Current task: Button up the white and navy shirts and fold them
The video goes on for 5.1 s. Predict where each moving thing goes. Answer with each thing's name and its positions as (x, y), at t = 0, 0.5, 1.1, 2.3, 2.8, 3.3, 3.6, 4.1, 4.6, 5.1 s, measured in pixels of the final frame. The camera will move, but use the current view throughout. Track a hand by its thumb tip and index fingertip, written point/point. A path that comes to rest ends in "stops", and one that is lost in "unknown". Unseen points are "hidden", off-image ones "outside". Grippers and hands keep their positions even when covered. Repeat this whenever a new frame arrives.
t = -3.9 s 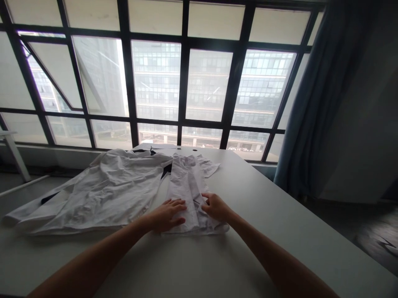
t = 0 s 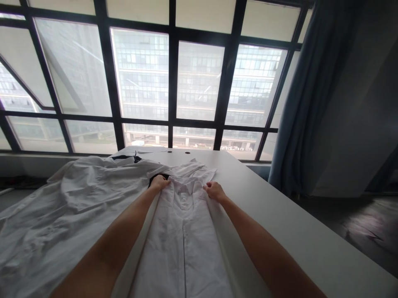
white shirt: (183, 228) (183, 225) (180, 229) (180, 266) (179, 275) (181, 278) (183, 282) (176, 249) (175, 249) (177, 232)
left hand: (170, 181)/(167, 184) (168, 170)/(166, 169) (175, 210)/(176, 196) outside (152, 264)/(155, 260) (156, 222)/(154, 228) (157, 234)/(145, 239) (155, 233)/(152, 210) outside/(192, 264) (183, 271)/(188, 237)
right hand: (203, 186)/(204, 186) (199, 177)/(199, 178) (188, 202)/(188, 196) (212, 295)/(206, 286) (203, 252)/(214, 267) (203, 227)/(207, 232) (210, 229)/(212, 220) (197, 232)/(198, 215) (171, 273)/(175, 237) (178, 253)/(178, 225)

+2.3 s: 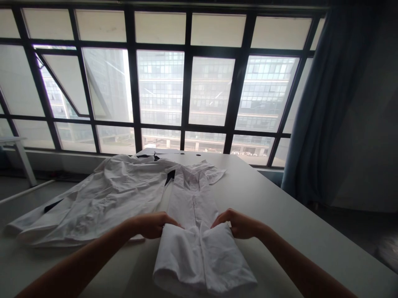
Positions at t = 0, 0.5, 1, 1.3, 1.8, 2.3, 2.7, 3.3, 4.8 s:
white shirt: (197, 222) (196, 231) (197, 236) (198, 241) (192, 222) (193, 216) (193, 210) (190, 209) (194, 209)
left hand: (175, 239)/(185, 241) (178, 219)/(178, 223) (178, 198)/(176, 204) (178, 207)/(169, 212) (176, 209)/(173, 194) (194, 246)/(204, 227) (197, 231)/(201, 213) (192, 226)/(193, 210) (190, 202)/(184, 192)
right hand: (218, 239)/(213, 238) (212, 221)/(220, 233) (212, 206)/(215, 211) (217, 209)/(219, 204) (207, 211)/(208, 201) (190, 228)/(191, 211) (194, 220)/(193, 205) (196, 226)/(199, 209) (195, 205)/(199, 196)

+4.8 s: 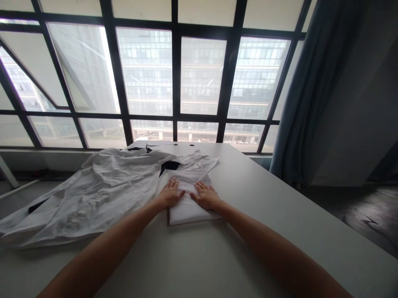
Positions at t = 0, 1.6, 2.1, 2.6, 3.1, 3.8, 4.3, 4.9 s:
white shirt: (190, 196) hidden (281, 186) (288, 189) stops
white shirt with chest pocket: (103, 192) (97, 191) (104, 196) (113, 203) (148, 206) (175, 202) (176, 200) (176, 199)
left hand: (185, 190)/(179, 181) (151, 189)/(149, 191) (164, 179)/(163, 183) (171, 246)/(170, 241) (155, 187)/(155, 189) (167, 208)/(167, 209) unknown

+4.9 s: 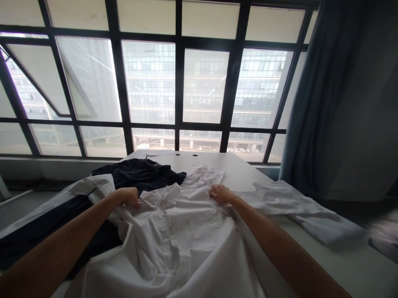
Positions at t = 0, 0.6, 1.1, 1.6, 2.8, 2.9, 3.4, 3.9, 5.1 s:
white shirt with chest pocket: (180, 236) (199, 214) (205, 220) (194, 231) (200, 247) (201, 244) (208, 251) (204, 252) (203, 250)
left hand: (140, 208)/(136, 205) (165, 151)/(160, 151) (183, 206)/(179, 194) (171, 207)/(172, 197) (142, 229)/(141, 219) (141, 229)/(142, 216) (145, 228)/(145, 213) (142, 221)/(142, 213) unknown
right hand: (212, 194)/(212, 189) (236, 153)/(237, 152) (225, 198)/(223, 189) (227, 229)/(221, 210) (263, 240)/(262, 230) unknown

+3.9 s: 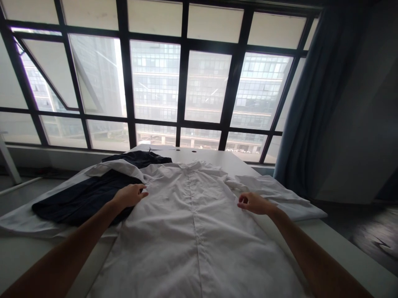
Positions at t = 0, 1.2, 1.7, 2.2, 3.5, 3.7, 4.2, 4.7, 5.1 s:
white shirt with chest pocket: (194, 219) (193, 219) (191, 218) (191, 214) (194, 225) (194, 228) (194, 227) (193, 225) (190, 214)
right hand: (240, 208)/(240, 206) (189, 200)/(191, 198) (192, 194)/(191, 197) (191, 192)/(190, 195) (191, 195)/(191, 198) (191, 196)/(191, 199) (192, 195)/(194, 199) (192, 194)/(193, 195) (187, 188)/(191, 188)

